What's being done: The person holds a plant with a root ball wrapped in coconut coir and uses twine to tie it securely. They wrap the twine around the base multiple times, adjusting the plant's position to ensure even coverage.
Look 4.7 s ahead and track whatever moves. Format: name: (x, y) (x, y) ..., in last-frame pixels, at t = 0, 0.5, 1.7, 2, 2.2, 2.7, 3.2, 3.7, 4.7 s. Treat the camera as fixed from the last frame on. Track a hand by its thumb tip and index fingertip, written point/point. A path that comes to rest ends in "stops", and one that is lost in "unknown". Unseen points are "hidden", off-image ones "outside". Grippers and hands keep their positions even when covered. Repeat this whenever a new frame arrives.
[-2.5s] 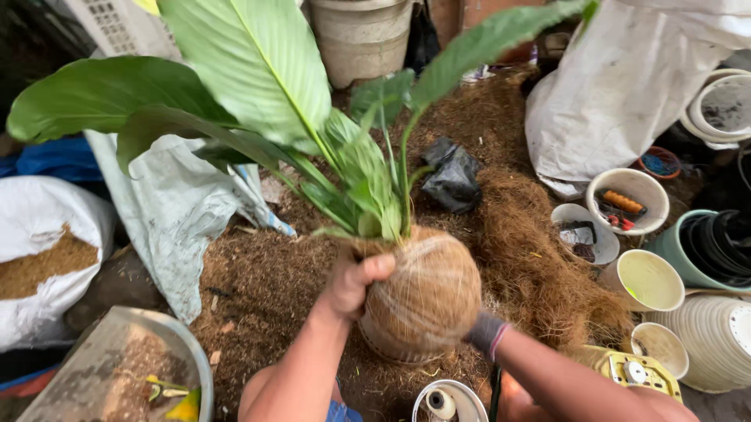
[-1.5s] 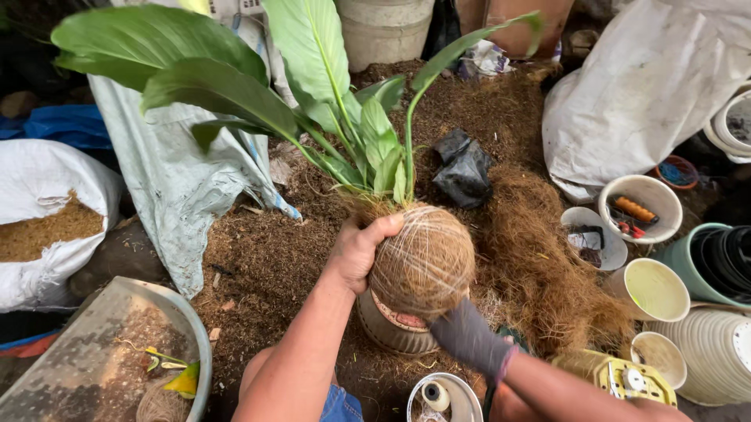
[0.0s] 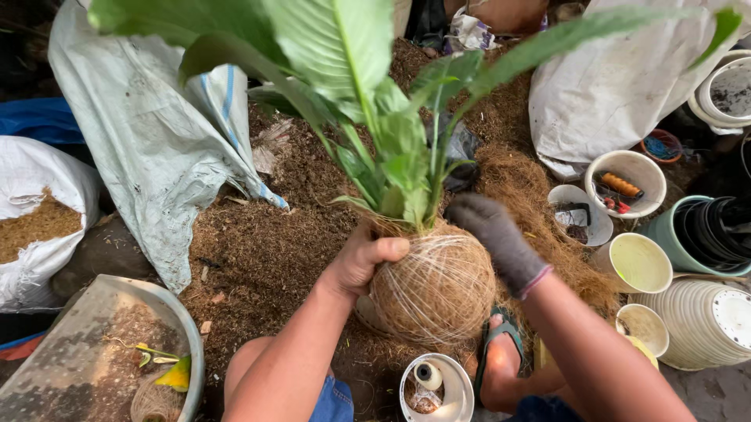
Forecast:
leafy plant with coir-wrapped root ball: (429, 273) (406, 251) (406, 266) (392, 234) (407, 261) (403, 239) (432, 285) (405, 225) (419, 249)
left hand: (401, 248)/(416, 202) (380, 226)/(387, 180) (364, 237)/(401, 197) (345, 200)/(382, 202) (368, 226)/(404, 200) (365, 210)/(390, 170) (413, 260)/(427, 209) (368, 197)/(382, 170) (410, 218)/(401, 169)
right hand: (454, 222)/(446, 213) (443, 293)/(439, 289) (422, 270)/(415, 242) (429, 329)/(426, 319) (460, 295)/(449, 280) (414, 323)/(416, 325) (469, 204)/(464, 198) (406, 326)/(404, 318) (477, 199)/(433, 212)

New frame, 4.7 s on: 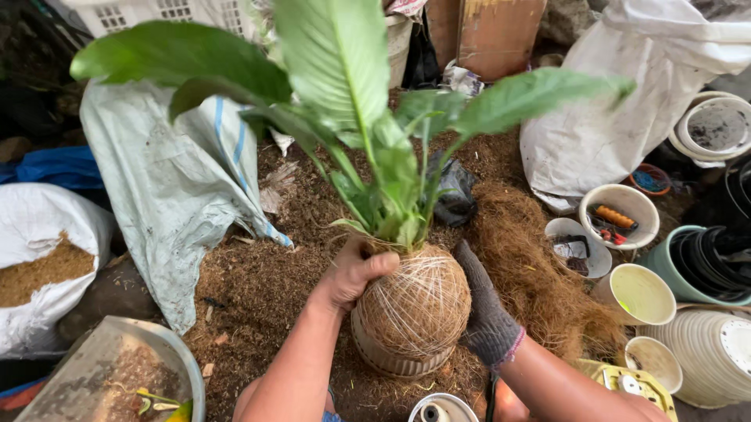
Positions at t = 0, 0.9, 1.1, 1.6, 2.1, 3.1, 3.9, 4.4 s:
leafy plant with coir-wrapped root ball: (412, 291) (407, 252) (406, 253) (417, 266) (410, 240) (434, 247) (430, 247) (417, 243)
left hand: (400, 262)/(392, 215) (346, 236)/(383, 223) (344, 242)/(383, 227) (350, 244)/(401, 231) (359, 241)/(391, 227) (378, 240)/(410, 226) (376, 230)/(416, 215) (363, 233)/(398, 221)
right hand: (465, 241)/(425, 254) (432, 248)/(440, 203) (422, 252)/(438, 200) (449, 243)/(439, 231) (424, 254)/(443, 197) (503, 228)/(453, 216) (484, 204)/(459, 217) (450, 238)/(453, 208)

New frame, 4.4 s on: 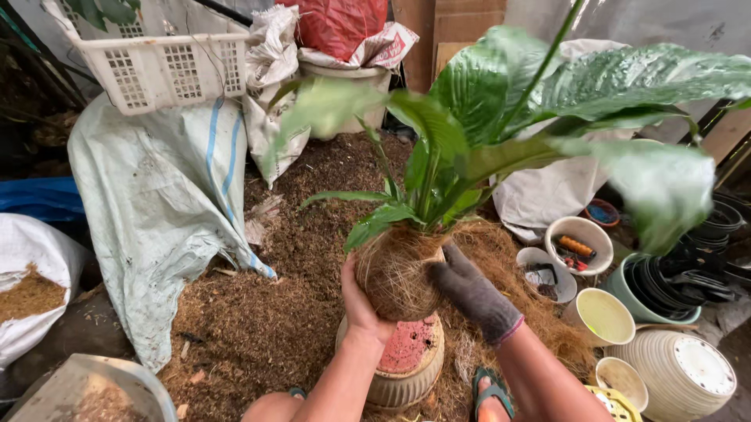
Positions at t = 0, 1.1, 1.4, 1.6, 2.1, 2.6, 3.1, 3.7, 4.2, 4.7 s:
leafy plant with coir-wrapped root ball: (401, 270) (394, 272) (397, 278) (404, 272) (405, 283) (402, 266) (408, 275) (399, 268) (402, 286) (418, 277)
left hand: (351, 259)/(384, 248) (343, 263)/(372, 244) (344, 274)/(373, 259) (346, 270)/(374, 250) (353, 261)/(383, 249) (367, 259)/(417, 257) (374, 272)/(378, 244) (350, 270)/(380, 250) (358, 259)/(391, 249) (362, 271)/(385, 254)
right hand: (433, 265)/(435, 236) (425, 266)/(429, 237) (431, 268)/(441, 235) (440, 267)/(444, 239) (436, 268)/(430, 244) (456, 248)/(447, 235) (415, 267)/(422, 250) (391, 288)/(414, 241) (421, 281)/(429, 250) (478, 245)/(440, 238)

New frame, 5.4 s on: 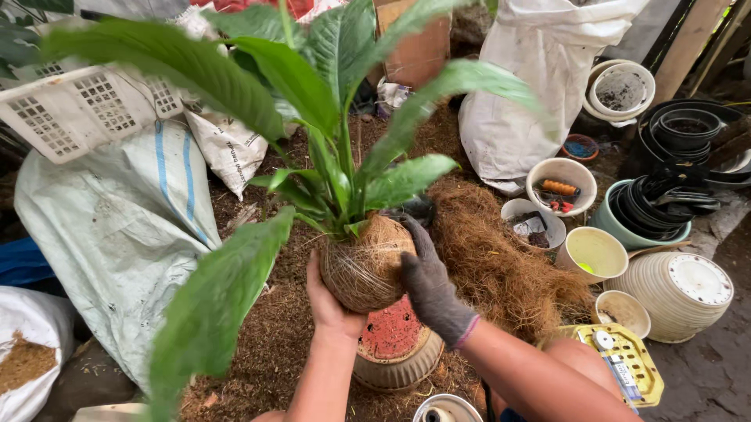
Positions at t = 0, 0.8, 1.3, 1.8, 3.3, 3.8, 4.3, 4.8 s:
leafy plant with coir-wrapped root ball: (366, 258) (381, 253) (369, 256) (371, 259) (369, 272) (367, 277) (375, 279) (390, 282)
left hand: (314, 255)/(345, 234) (292, 255)/(347, 245) (309, 259)/(345, 236) (317, 266)/(345, 244) (312, 271)/(343, 245) (307, 272)/(338, 251) (310, 269)/(350, 255) (329, 251)/(348, 248)
right hand: (408, 254)/(408, 218) (430, 225)/(398, 224) (420, 224)/(402, 199) (431, 219)/(397, 212) (433, 226)/(390, 218) (414, 223)/(384, 229) (404, 232)/(380, 237) (419, 234)/(393, 241)

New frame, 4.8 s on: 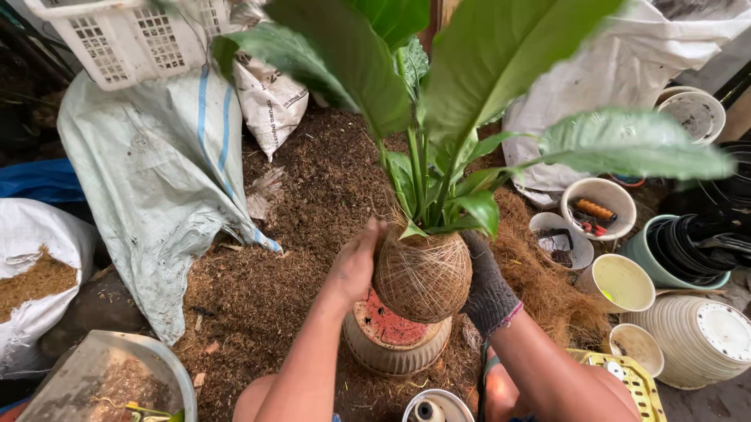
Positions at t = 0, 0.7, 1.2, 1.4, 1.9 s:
leafy plant with coir-wrapped root ball: (421, 267) (418, 258) (403, 241) (405, 244) (407, 250)
left hand: (371, 224)/(385, 225) (320, 234)/(365, 214) (334, 241)/(379, 219) (331, 243)/(378, 217) (344, 236)/(383, 214)
right hand: (460, 226)/(431, 227) (469, 227)/(428, 224) (468, 223)/(420, 214) (479, 216)/(431, 205) (477, 211)/(429, 203)

